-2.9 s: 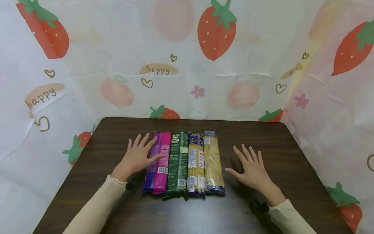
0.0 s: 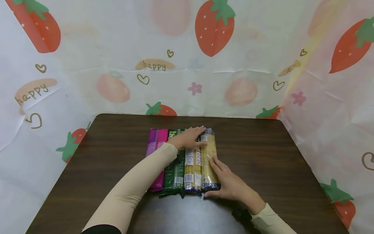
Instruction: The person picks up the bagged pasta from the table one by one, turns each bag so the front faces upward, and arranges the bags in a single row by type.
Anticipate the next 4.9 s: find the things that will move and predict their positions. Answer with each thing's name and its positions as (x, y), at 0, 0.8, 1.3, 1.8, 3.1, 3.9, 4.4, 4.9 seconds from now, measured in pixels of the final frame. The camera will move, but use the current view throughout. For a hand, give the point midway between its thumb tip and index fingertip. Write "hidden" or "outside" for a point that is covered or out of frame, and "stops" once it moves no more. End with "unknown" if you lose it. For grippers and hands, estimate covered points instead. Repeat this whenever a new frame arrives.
clear spaghetti bag with navy label: (209, 159) (209, 159) (209, 159) (209, 159) (203, 153) (203, 150) stops
left hand: (203, 135) (204, 134) (203, 132) (203, 131) (194, 129) (190, 127) (188, 126) (186, 125)
right hand: (203, 171) (203, 170) (203, 170) (206, 170) (202, 165) (202, 160) stops

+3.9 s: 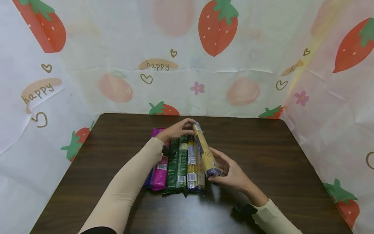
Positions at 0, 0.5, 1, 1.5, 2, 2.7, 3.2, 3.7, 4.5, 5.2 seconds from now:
clear spaghetti bag with navy label: (206, 149) (204, 148) (203, 148) (202, 147) (205, 147) (205, 145) (210, 144) (218, 142) stops
left hand: (193, 127) (191, 126) (189, 124) (188, 125) (188, 125) (190, 123) (194, 121) (204, 124) (208, 124) (208, 126)
right hand: (205, 159) (204, 158) (205, 157) (205, 159) (208, 155) (208, 154) (214, 156) (218, 153) (222, 150) (221, 151)

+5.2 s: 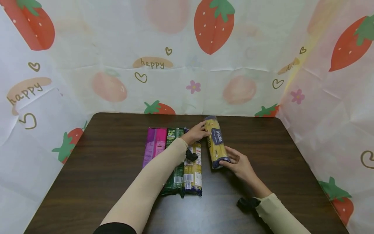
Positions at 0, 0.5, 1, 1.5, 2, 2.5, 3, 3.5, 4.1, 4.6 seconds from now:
left hand: (205, 126) (205, 126) (204, 127) (197, 127) (189, 130) (190, 133) stops
right hand: (218, 151) (219, 152) (220, 155) (217, 151) (200, 160) (191, 166) (188, 169) (187, 174) (187, 173) (190, 173)

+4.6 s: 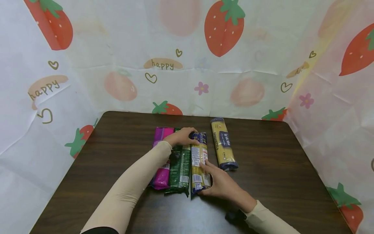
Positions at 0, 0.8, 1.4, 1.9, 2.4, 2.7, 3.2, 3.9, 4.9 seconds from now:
yellow spaghetti bag with blue ends: (200, 161) (203, 160) (202, 157) (206, 152) (207, 151) (207, 149) (207, 148) (205, 147) (202, 146)
left hand: (196, 136) (194, 137) (195, 132) (195, 128) (194, 128) (193, 127) (192, 125) (190, 122) (188, 122)
right hand: (196, 173) (202, 170) (202, 166) (205, 162) (206, 160) (207, 159) (207, 157) (207, 157) (206, 160)

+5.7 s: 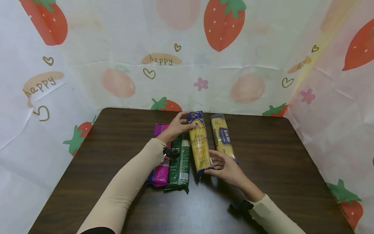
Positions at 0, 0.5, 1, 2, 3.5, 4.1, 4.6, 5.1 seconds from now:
left hand: (189, 118) (192, 118) (193, 120) (195, 122) (184, 124) (182, 129) stops
right hand: (203, 157) (203, 154) (201, 153) (202, 152) (194, 154) (178, 165) (176, 169) (176, 170)

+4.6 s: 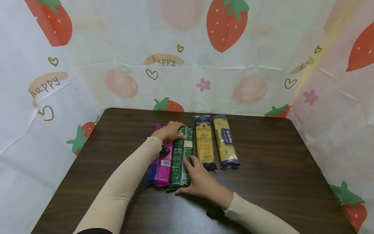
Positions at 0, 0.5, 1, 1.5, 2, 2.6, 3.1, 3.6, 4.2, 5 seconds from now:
green pasta bag: (182, 157) (182, 158) (183, 159) (187, 158) (190, 155) (191, 154) (191, 150) (193, 147) stops
left hand: (184, 130) (183, 131) (183, 131) (179, 127) (178, 129) (179, 127) (182, 125) (181, 122) (180, 123) (178, 121)
right hand: (178, 169) (178, 170) (180, 173) (186, 171) (192, 168) (193, 165) (192, 162) (194, 159) (196, 154) (195, 154)

